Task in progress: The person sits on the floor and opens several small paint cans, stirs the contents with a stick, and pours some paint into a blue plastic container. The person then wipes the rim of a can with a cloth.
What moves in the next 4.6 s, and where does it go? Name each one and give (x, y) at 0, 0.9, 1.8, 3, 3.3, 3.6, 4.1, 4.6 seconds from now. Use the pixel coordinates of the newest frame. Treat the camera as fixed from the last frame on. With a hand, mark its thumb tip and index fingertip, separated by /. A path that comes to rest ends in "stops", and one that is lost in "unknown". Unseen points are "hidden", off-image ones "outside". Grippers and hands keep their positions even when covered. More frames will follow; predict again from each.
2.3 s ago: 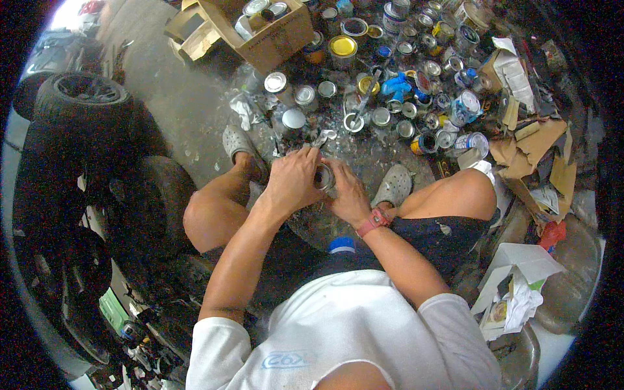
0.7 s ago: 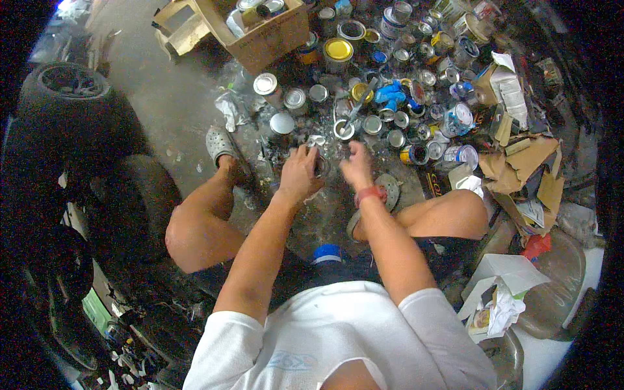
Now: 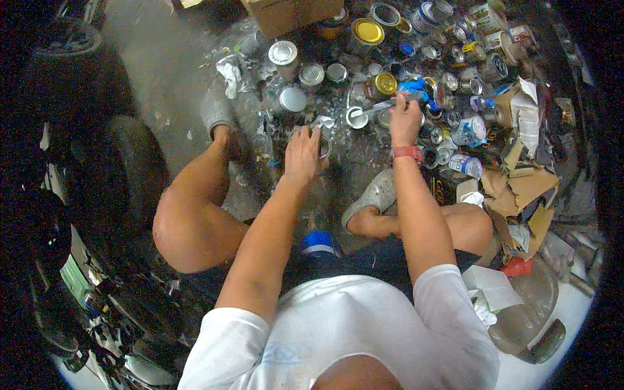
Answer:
small can of black paint: (319, 149) (281, 145) (277, 145) (288, 150) (290, 141) (296, 144) (304, 163) (348, 142)
small round metal lid: (320, 147) (281, 142) (277, 143) (289, 148) (291, 139) (297, 142) (306, 160) (350, 138)
flat metal stirring stick: (385, 104) (334, 81) (331, 123) (327, 138) (372, 99) (389, 92) (376, 92) (383, 92)
left hand: (320, 160)/(315, 132) (288, 156)/(272, 128) (282, 158)/(265, 131) (294, 163)/(278, 132) (299, 157)/(281, 124) (301, 158)/(287, 125) (298, 180)/(299, 137) (337, 156)/(350, 114)
right hand: (398, 94)/(398, 96) (334, 83)/(332, 88) (285, 122)/(299, 121) (301, 133)/(314, 136) (362, 77)/(364, 81) (406, 71)/(401, 73) (386, 78)/(390, 76) (332, 165)/(353, 116)

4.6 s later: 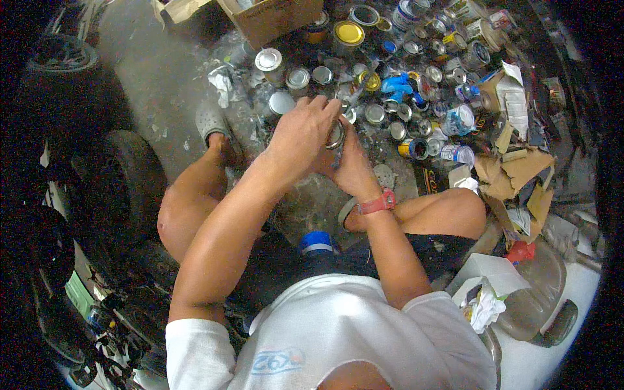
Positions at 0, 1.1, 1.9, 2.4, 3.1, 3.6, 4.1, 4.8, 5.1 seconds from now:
small can of black paint: (333, 136) (369, 125) (366, 117) (366, 113) (365, 116) (372, 120) (372, 122) (368, 137) (367, 136)
small round metal lid: (333, 133) (362, 91) (389, 55) (390, 51) (390, 51) (391, 57) (390, 59) (324, 139) (356, 140)
left hand: (324, 150)/(332, 109) (378, 104)/(358, 81) (406, 72)/(383, 47) (408, 70)/(381, 44) (408, 73)/(381, 46) (410, 79)/(383, 48) (406, 79)/(381, 49) (326, 151)/(325, 127) (353, 147)/(358, 131)
right hand: (320, 161)/(336, 112) (345, 131)/(377, 109) (358, 129)/(374, 104) (361, 125)/(373, 101) (359, 127)/(373, 102) (365, 131)/(381, 105) (360, 130)/(381, 107) (349, 141)/(373, 133) (357, 161)/(379, 156)

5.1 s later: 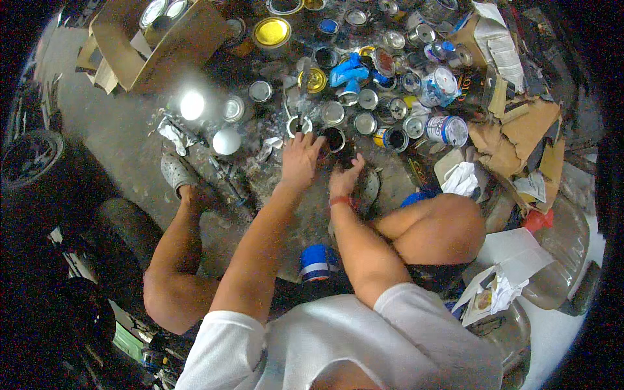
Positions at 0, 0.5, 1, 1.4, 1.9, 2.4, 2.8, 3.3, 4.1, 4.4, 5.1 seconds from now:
small round metal lid: (321, 148) (330, 137) hidden hidden hidden hidden hidden hidden hidden hidden hidden
flat metal stirring stick: (304, 93) (304, 93) (305, 107) (318, 126) (283, 146) (274, 193) (292, 144) (285, 157) (276, 162) (266, 175) (266, 175)
open can of gray paint: (299, 126) (299, 126) (300, 130) (292, 129) (243, 165) (232, 188) (236, 177) (237, 177) stops
left hand: (319, 157)/(320, 138) (331, 148)/(326, 127) (302, 146)/(291, 114) (303, 144)/(284, 111) (253, 180)/(224, 132) (243, 202)/(212, 157) (247, 194)/(216, 143) (249, 194)/(219, 144) stops
right hand: (334, 163)/(356, 151) (350, 150)/(367, 143) (295, 114)/(304, 115) (298, 130)/(298, 127) (245, 179)/(241, 167) (240, 208)/(234, 196) (253, 185)/(252, 170) (250, 191)/(248, 177) (250, 194)/(243, 185) (251, 198)/(243, 187) (250, 200)/(244, 190)

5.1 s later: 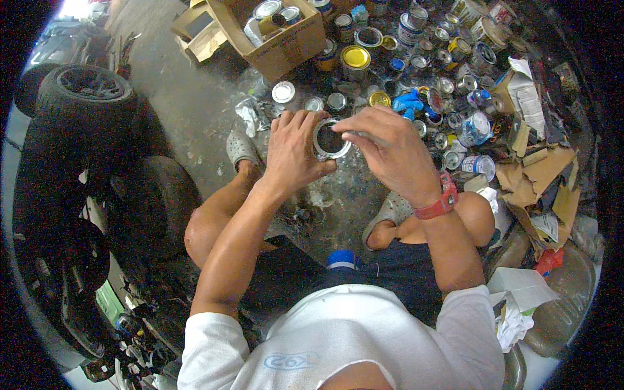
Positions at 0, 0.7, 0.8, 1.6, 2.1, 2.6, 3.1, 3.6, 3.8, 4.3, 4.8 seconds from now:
flat metal stirring stick: (357, 133) (365, 139) (362, 142) (370, 130) (368, 126) (364, 138) (390, 104) (416, 96) (416, 95) (367, 134) (391, 109)
open can of gray paint: (331, 138) (331, 142) (330, 138) (328, 135) (334, 140) (332, 139) (322, 129) (325, 127) (328, 128) (337, 140) (335, 136)
left hand: (327, 163)/(324, 113) (328, 164)/(324, 117) (327, 162)/(323, 115) (326, 159)/(322, 112) (330, 164)/(327, 116) (329, 163)/(325, 115) (323, 152)/(313, 107) (334, 151)/(316, 104) (334, 150)/(317, 107) (338, 161)/(330, 117) (335, 159)/(328, 113)
right hand: (346, 140)/(342, 134) (345, 147)/(340, 141) (345, 146)/(340, 140) (351, 136)/(345, 127) (349, 140)/(346, 134) (346, 150)/(343, 141) (388, 98)/(377, 101) (435, 83)/(423, 83) (432, 85)/(420, 85) (352, 135)/(347, 127) (363, 122)/(361, 121)

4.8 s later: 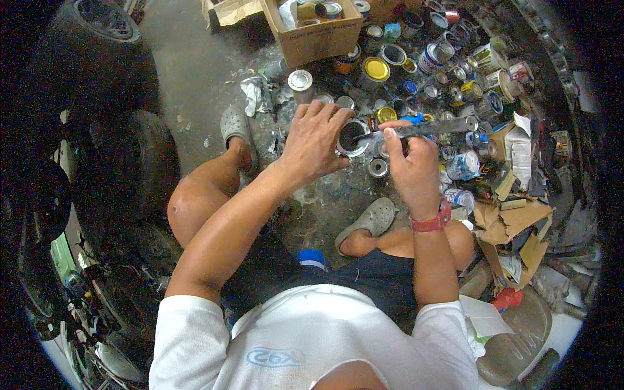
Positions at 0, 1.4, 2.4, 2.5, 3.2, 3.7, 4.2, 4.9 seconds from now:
small can of black paint: (377, 169) (377, 169) (376, 176) (371, 176) (373, 167) (383, 153) (383, 145) (389, 141)
small round metal lid: (377, 168) (377, 168) (377, 174) (371, 173) (373, 162) (378, 139) (372, 114) (374, 112)
flat metal stirring stick: (417, 129) (384, 112) stops
left hand: (341, 159)/(350, 113) (354, 157)/(350, 129) (354, 162)/(352, 138) (360, 170)/(367, 150) (368, 162)/(377, 158) (375, 153)/(383, 130) (378, 130)/(378, 106) (383, 127)/(382, 103)
right hand: (385, 132)/(381, 130) (384, 139)/(390, 134) (363, 175)/(386, 172) (360, 176)/(381, 168) (357, 174)/(380, 158) (368, 159)/(390, 148) (374, 158)/(393, 141) (382, 153)/(398, 136)

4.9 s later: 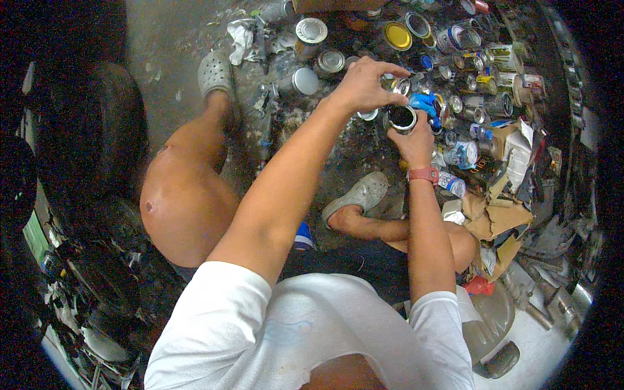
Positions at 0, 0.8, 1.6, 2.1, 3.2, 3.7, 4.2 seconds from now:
small can of black paint: (402, 119) (401, 121) (389, 124) (381, 126) (375, 150) (387, 146) (387, 146)
small round metal lid: (401, 88) (398, 87) (394, 103) hidden (377, 147) (388, 145) (388, 145)
flat metal stirring stick: (408, 89) (408, 89) (408, 89) (408, 89) (408, 89) (407, 88) (443, 113)
open can of gray paint: (368, 112) (368, 112) (368, 112) (368, 112) (368, 112) (360, 110) (388, 121)
left hand: (404, 106)/(407, 78) (400, 105)/(403, 79) (391, 118)/(398, 93) (379, 119)/(387, 116) (343, 124)/(348, 92) (346, 121)/(352, 94) (367, 131)/(379, 99)
right hand: (390, 129)/(411, 114) (390, 130)/(410, 118) (375, 130)/(395, 119) (378, 129)/(390, 116) (359, 149)/(385, 155) (498, 240)/(513, 239) (431, 213)/(455, 202)

